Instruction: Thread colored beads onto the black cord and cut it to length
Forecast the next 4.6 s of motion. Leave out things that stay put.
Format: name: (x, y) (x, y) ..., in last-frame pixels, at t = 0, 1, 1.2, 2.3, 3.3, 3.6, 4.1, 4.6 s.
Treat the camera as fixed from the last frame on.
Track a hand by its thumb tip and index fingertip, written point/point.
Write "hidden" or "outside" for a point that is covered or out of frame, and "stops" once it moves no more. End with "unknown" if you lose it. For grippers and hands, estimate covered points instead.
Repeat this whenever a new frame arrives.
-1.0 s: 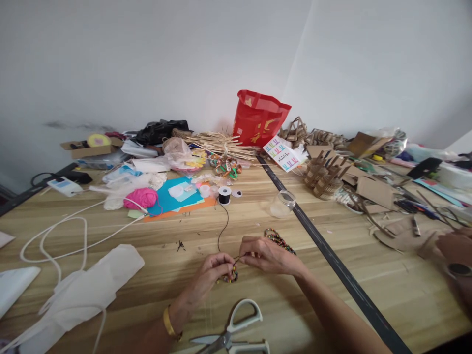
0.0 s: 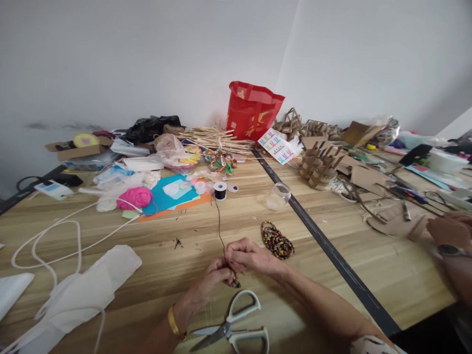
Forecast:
multicolored beaded bracelet: (234, 281) (228, 275) (227, 274) (229, 277) (232, 272) (231, 270) (224, 270) (227, 268)
black cord: (221, 237) (236, 229) (234, 229) (217, 240) (215, 237) (220, 241) (215, 241) (212, 239)
left hand: (233, 276)/(237, 273) (231, 264)/(230, 267) (231, 261)/(228, 263) (233, 266)/(234, 266) (237, 266)/(237, 267) (236, 265)/(233, 265) (233, 258)/(229, 261) (234, 262)/(234, 260)
right hand: (226, 255)/(239, 267) (244, 231)/(236, 223) (237, 256)/(223, 249) (227, 240)/(235, 252) (231, 233)/(233, 246) (239, 234)/(236, 230) (234, 264)/(235, 267) (234, 256)/(237, 261)

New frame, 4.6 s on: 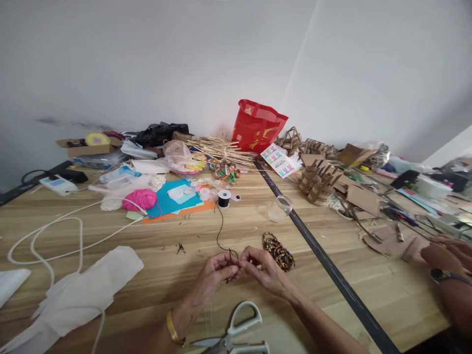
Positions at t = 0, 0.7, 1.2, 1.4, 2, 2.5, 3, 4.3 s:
multicolored beaded bracelet: (233, 274) (235, 291) (233, 285) (231, 280) (229, 279) (230, 279) (234, 281) (231, 278)
black cord: (219, 245) (224, 244) (227, 244) (228, 245) (232, 242) stops
left hand: (241, 269)/(240, 267) (246, 278)/(246, 279) (244, 276)/(239, 277) (243, 270)/(236, 270) (241, 266)/(237, 269) (242, 269)/(237, 270) (240, 273)/(235, 273) (240, 266)/(235, 270)
right hand: (240, 262)/(242, 268) (245, 268)/(239, 263) (243, 267)/(243, 268) (241, 274)/(238, 264) (241, 265)/(240, 263) (243, 265)/(243, 264) (243, 268)/(243, 269) (240, 270)/(238, 271)

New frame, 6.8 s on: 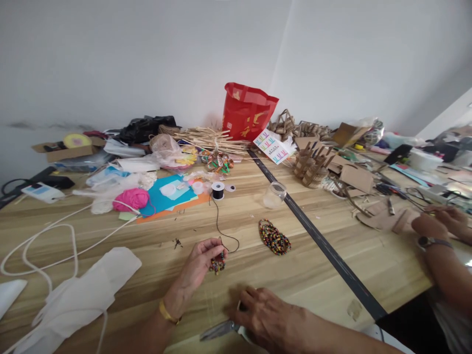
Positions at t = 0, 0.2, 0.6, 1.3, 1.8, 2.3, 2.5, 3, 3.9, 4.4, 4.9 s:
white-handled scissors: (233, 326) (248, 309) (263, 266) (235, 252) (230, 248) (223, 241) (219, 238) (227, 222) (252, 253) stops
black cord: (230, 237) (229, 237) (227, 237) (216, 225) (215, 225) (215, 221) (215, 221) (218, 232) (222, 233) stops
left hand: (225, 248)/(223, 247) (224, 246)/(222, 246) (221, 244)/(220, 242) (221, 243)/(219, 241) (219, 241)/(219, 240) (214, 237)/(212, 238) (213, 238)/(211, 238) (214, 239)/(213, 240) (220, 242)/(218, 240) (224, 249)/(221, 243) (227, 252)/(224, 247)
right hand: (250, 330)/(235, 319) (268, 323)/(250, 310) (269, 279)/(256, 258) (240, 272)/(232, 247) (236, 262)/(226, 242) (231, 253)/(220, 237) (226, 249)/(215, 236) (233, 235)/(227, 221) (256, 267)/(249, 255) (257, 271)/(248, 257) (255, 272)/(246, 258)

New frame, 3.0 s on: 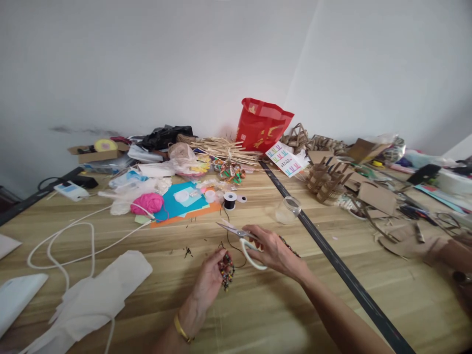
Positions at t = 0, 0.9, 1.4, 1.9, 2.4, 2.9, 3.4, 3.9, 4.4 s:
multicolored beaded bracelet: (226, 270) (226, 275) (229, 275) (232, 279) (232, 279) (232, 280) (232, 280) (233, 284) (235, 287)
white-handled scissors: (243, 236) (267, 272) (266, 273) (265, 274) (264, 276) (265, 277) (267, 281) (272, 288) (273, 290)
left hand: (227, 252)/(226, 253) (234, 256)/(231, 253) (238, 264)/(234, 257) (241, 268)/(237, 262) (242, 269)/(238, 262) (242, 269)/(238, 262) (244, 270)/(240, 264) (246, 273)/(241, 266) (247, 276)/(239, 272)
right hand: (247, 249)/(241, 234) (271, 288)/(263, 274) (272, 292)/(261, 275) (270, 294)/(259, 277) (270, 294)/(259, 277) (267, 290)/(260, 284) (266, 291)/(264, 292) (274, 303)/(264, 291) (277, 316)/(262, 288)

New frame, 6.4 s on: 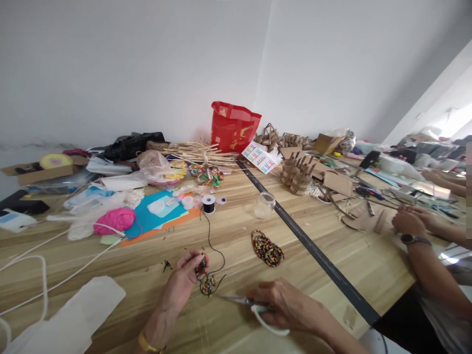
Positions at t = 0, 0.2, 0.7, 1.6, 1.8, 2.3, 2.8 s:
multicolored beaded bracelet: (201, 265) (200, 263) (197, 263) (192, 270) (191, 277) (192, 293) (198, 314)
white-handled scissors: (246, 307) (242, 327) (228, 336) stops
black cord: (217, 251) (217, 251) (217, 251) (210, 255) (209, 255) (213, 248) (216, 260)
left hand: (204, 257)/(201, 255) (202, 255)/(198, 254) (199, 254)/(196, 252) (199, 253)/(196, 249) (202, 254)/(204, 254) (214, 269)/(208, 280) (231, 296)/(222, 306)

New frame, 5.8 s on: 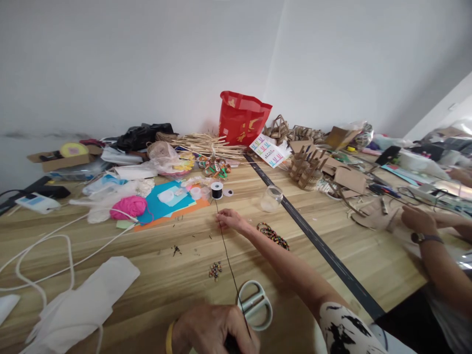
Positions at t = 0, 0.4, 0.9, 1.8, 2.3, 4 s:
multicolored beaded bracelet: hidden (233, 298) (216, 283) (191, 260) (190, 259) (241, 301)
black cord: (229, 264) (239, 264) (222, 248) (225, 236) (224, 241) (234, 251)
left hand: outside (253, 307)/(251, 319) unknown
right hand: (216, 215)/(216, 218) (219, 217)/(219, 223) (224, 256)/(225, 268) (282, 233)/(278, 245) (270, 204)/(270, 216) (208, 202)/(208, 203)

